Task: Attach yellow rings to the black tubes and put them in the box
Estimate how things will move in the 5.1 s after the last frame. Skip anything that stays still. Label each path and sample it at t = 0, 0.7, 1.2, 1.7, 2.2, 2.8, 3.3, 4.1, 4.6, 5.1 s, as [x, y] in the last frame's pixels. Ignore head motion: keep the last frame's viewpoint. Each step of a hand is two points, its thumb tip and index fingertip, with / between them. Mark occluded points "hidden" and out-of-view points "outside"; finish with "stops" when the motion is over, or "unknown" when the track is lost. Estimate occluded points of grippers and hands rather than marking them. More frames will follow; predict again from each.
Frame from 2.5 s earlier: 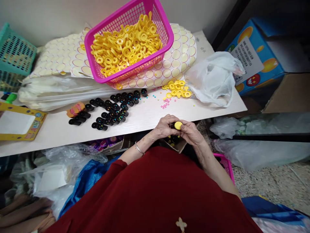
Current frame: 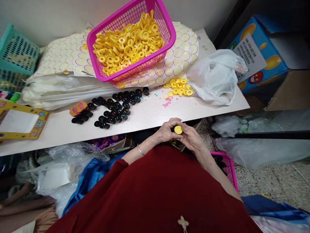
black tube with yellow ring: [178, 129] [178, 128] [176, 133] [169, 135] hidden hidden hidden hidden hidden hidden
black tube: [146, 91] [146, 91] [146, 91] [155, 101] [163, 109] [168, 111] stops
left hand: [184, 138]/[183, 127] [185, 137]/[185, 127] [173, 128]/[173, 113] [148, 91]/[148, 91] [164, 113]/[166, 108] [171, 114]/[170, 108] stops
right hand: [183, 125]/[176, 124] [179, 125]/[176, 124] [172, 135]/[170, 128] [172, 137]/[169, 136] [177, 99]/[175, 99] [176, 105]/[174, 107] [177, 105]/[175, 107] [171, 109]/[168, 111] [174, 104]/[172, 104] [179, 91]/[178, 93]

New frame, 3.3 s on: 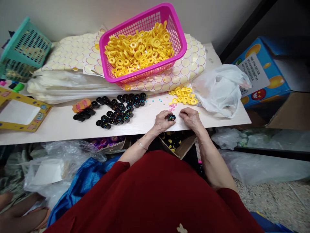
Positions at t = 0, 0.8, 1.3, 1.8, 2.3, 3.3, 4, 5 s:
yellow ring: hidden hidden hidden hidden hidden [174, 125] [173, 117] [173, 117]
left hand: [174, 122]/[173, 115] [173, 121]/[174, 116] [175, 122]/[174, 116] [174, 123]/[174, 116] [174, 123]/[173, 115] [179, 122]/[175, 122] [168, 113]/[168, 115] [173, 112]/[174, 116]
right hand: [180, 113]/[178, 113] [174, 116]/[171, 117] [178, 111]/[176, 110] [183, 99]/[182, 100] [181, 100]/[181, 99] [177, 125]/[175, 123] [170, 117]/[171, 118] [174, 112]/[172, 114]

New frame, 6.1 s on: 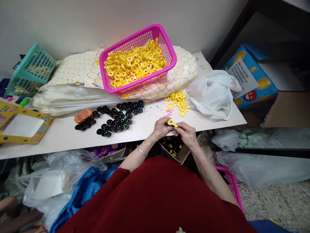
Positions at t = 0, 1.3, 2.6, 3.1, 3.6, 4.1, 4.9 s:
black tube: [170, 124] [178, 150] hidden hidden hidden hidden hidden
yellow ring: [172, 122] [179, 147] hidden hidden hidden hidden hidden
black tube: [140, 110] [140, 110] [165, 121] stops
left hand: [174, 127]/[172, 122] [163, 127]/[166, 121] [168, 124]/[166, 119] [170, 124]/[167, 119] [166, 124]/[167, 119] [168, 124]/[167, 119] [167, 121]/[165, 121]
right hand: [174, 128]/[174, 127] [174, 152]/[170, 141] [168, 116]/[168, 119] [165, 118]/[166, 121] [164, 119]/[166, 121] [166, 119]/[166, 121] [169, 118]/[169, 120]

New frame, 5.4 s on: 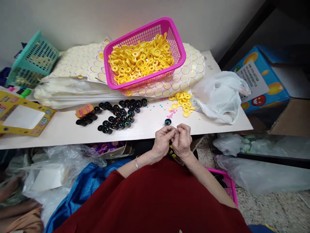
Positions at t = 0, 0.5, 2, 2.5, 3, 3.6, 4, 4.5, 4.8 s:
yellow ring: hidden hidden [185, 114] [185, 114] [185, 114] [185, 114] [186, 112] [179, 126] [173, 128]
left hand: [176, 129]/[174, 130] [177, 129]/[175, 127] [175, 129]/[175, 134] [169, 127]/[166, 120] [168, 126]/[169, 123] [170, 125]/[170, 122] [172, 126]/[169, 122] [175, 125]/[174, 122] [174, 125]/[171, 126]
right hand: [176, 131]/[173, 131] [177, 136]/[176, 131] [176, 132]/[174, 130] [171, 123]/[169, 123] [169, 121]/[169, 125] [170, 122]/[168, 122] [183, 114]/[184, 116] [183, 124]/[183, 123] [172, 132]/[172, 124]

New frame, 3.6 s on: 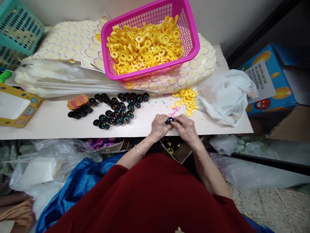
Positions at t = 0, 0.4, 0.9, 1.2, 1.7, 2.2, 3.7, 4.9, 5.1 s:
black tube: [169, 120] [170, 121] [171, 121] [172, 121] [171, 123] [171, 123] [171, 127] [190, 173] [186, 170]
yellow ring: [189, 113] [189, 111] [184, 127] [178, 129] [172, 121] [172, 121] [172, 124] [192, 169] [189, 167]
left hand: [171, 124]/[171, 120] [174, 125]/[171, 120] [180, 125]/[177, 121] [179, 126]/[174, 125] [172, 118]/[169, 119] [172, 116]/[169, 119] [174, 118]/[169, 125] [194, 177]/[192, 169] [192, 174]/[190, 167]
right hand: [173, 121]/[171, 121] [185, 113]/[186, 115] [187, 125]/[187, 123] [175, 132]/[176, 124] [170, 123]/[169, 121] [169, 121]/[168, 118] [173, 120]/[174, 121] [193, 170]/[188, 164] [190, 168]/[186, 163]

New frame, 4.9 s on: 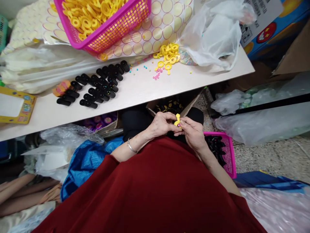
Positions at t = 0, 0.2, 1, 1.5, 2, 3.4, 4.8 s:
black tube: [177, 125] [174, 124] [176, 130] hidden hidden [175, 134] [157, 85]
yellow ring: [177, 120] [175, 120] [175, 130] [186, 126] [180, 126] [180, 136] [162, 80]
left hand: [182, 128]/[180, 123] [181, 127]/[179, 123] [183, 137]/[182, 127] [180, 128]/[187, 122] [183, 129]/[183, 127] [179, 141]/[180, 135] [163, 89]/[161, 84]
right hand: [180, 121]/[176, 120] [177, 121]/[175, 121] [175, 133]/[175, 126] [182, 128]/[179, 119] [177, 125]/[178, 122] [182, 134]/[173, 130] [159, 82]/[160, 78]

